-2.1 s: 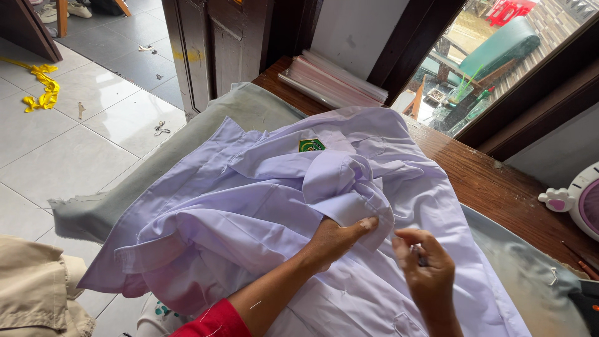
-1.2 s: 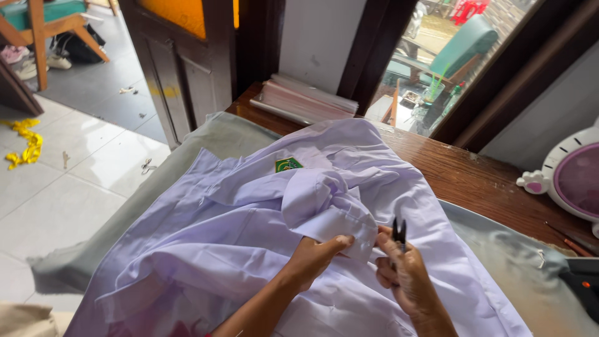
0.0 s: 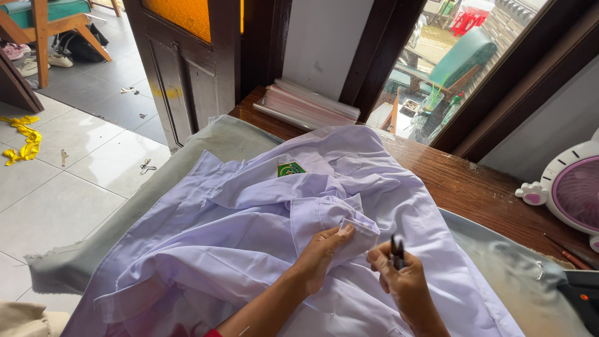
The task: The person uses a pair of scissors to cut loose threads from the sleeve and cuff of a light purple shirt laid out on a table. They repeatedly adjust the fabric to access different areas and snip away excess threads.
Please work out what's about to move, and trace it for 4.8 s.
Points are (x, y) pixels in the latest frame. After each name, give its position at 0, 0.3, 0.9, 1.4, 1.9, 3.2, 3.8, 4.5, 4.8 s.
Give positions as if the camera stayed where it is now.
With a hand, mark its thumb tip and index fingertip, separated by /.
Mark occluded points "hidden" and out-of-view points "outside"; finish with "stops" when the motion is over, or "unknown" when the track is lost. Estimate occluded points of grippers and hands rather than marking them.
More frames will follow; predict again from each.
black thread snips: (397, 253) (392, 243) (390, 246) (392, 244) (396, 250) (405, 258) (399, 258) (376, 256) (379, 250)
left hand: (352, 226)/(362, 236) (345, 221)/(360, 212) (352, 226)/(367, 222) (355, 234)/(368, 228) (355, 245)/(373, 240) (363, 249)/(372, 246) (362, 240)/(357, 250) (347, 225)/(348, 236) (352, 229)/(357, 245)
right hand: (370, 255)/(371, 264) (382, 248)/(383, 239) (382, 247)/(383, 239) (387, 250)/(384, 251) (392, 257)/(385, 254) (381, 262)/(383, 244) (372, 257)/(373, 249) (367, 263)/(370, 251) (372, 254)/(376, 246)

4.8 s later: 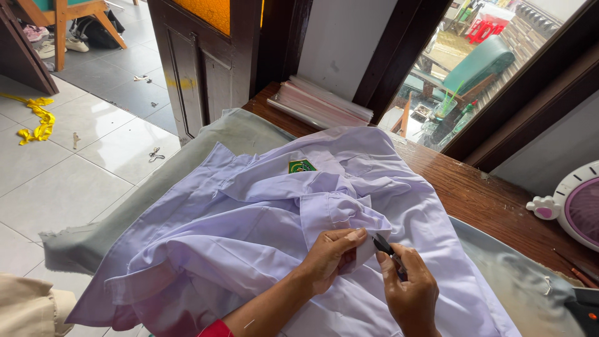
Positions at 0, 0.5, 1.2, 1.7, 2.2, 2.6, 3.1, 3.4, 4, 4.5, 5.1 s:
black thread snips: (389, 253) (401, 262) (393, 272) (410, 267) (399, 270) (399, 249) (410, 255) (435, 261) (418, 255) (405, 245) (408, 246)
left hand: (364, 230)/(368, 246) (372, 240)/(374, 250) (368, 237)/(378, 234) (366, 238)/(373, 244) (358, 226)/(364, 229) (360, 228)/(365, 230) (368, 238)/(373, 243) (370, 237)/(375, 249) (358, 229)/(323, 192) (352, 228)/(352, 210) (341, 240)/(366, 234)
right hand: (382, 256)/(386, 248) (385, 256)/(394, 243) (376, 262)/(379, 245) (393, 251)/(393, 246) (381, 261)/(385, 267) (390, 254)/(395, 244) (397, 253)/(401, 242) (411, 246)/(400, 248) (399, 257)/(392, 253) (385, 255)/(383, 237) (381, 262)/(386, 256)

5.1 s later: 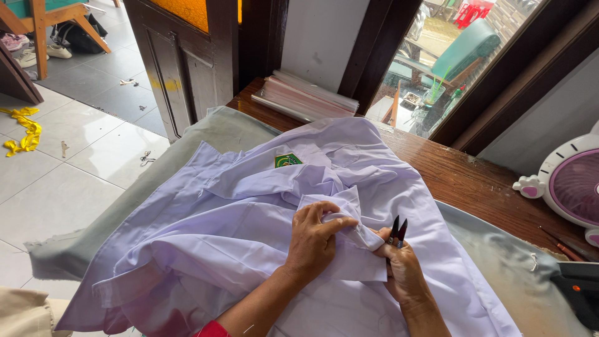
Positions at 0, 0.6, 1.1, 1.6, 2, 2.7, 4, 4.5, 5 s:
black thread snips: (398, 233) (400, 234) (400, 234) (385, 235) (373, 236) (389, 237) (433, 239) (402, 233) (387, 249)
left hand: (331, 231)/(354, 224) (345, 225)/(346, 229) (353, 229)/(350, 229) (349, 225)/(349, 226) (350, 226)/(349, 226) (344, 218)/(342, 224) (339, 212)/(350, 232) (340, 214)/(356, 212) (344, 219)/(360, 221)
right hand: (372, 250)/(377, 244) (377, 245)/(379, 243) (375, 247)/(375, 245) (409, 232)/(398, 215) (380, 244)/(371, 225) (374, 241)/(380, 222) (419, 227)/(413, 232) (389, 229)/(386, 232) (367, 252)/(372, 256)

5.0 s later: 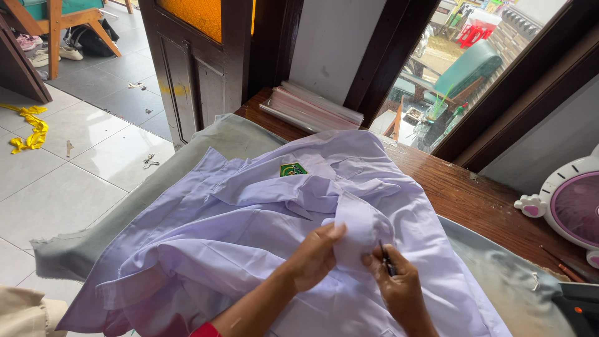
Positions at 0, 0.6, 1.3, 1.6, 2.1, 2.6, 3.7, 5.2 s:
black thread snips: (387, 259) (411, 262) (396, 277) (389, 253) (384, 250) (407, 268) (399, 252) (402, 263)
left hand: (344, 228)/(360, 230) (355, 239)/(369, 237) (361, 244)/(374, 243) (351, 231)/(360, 230) (358, 240)/(369, 239) (358, 242)/(369, 244) (328, 209)/(326, 214) (340, 228)/(341, 220)
right hand: (366, 261)/(371, 265) (389, 250)/(392, 240) (381, 261)/(377, 262) (382, 261)/(387, 240) (383, 252)/(384, 236) (392, 254)/(393, 262) (386, 245)/(382, 245) (390, 248)/(386, 259)

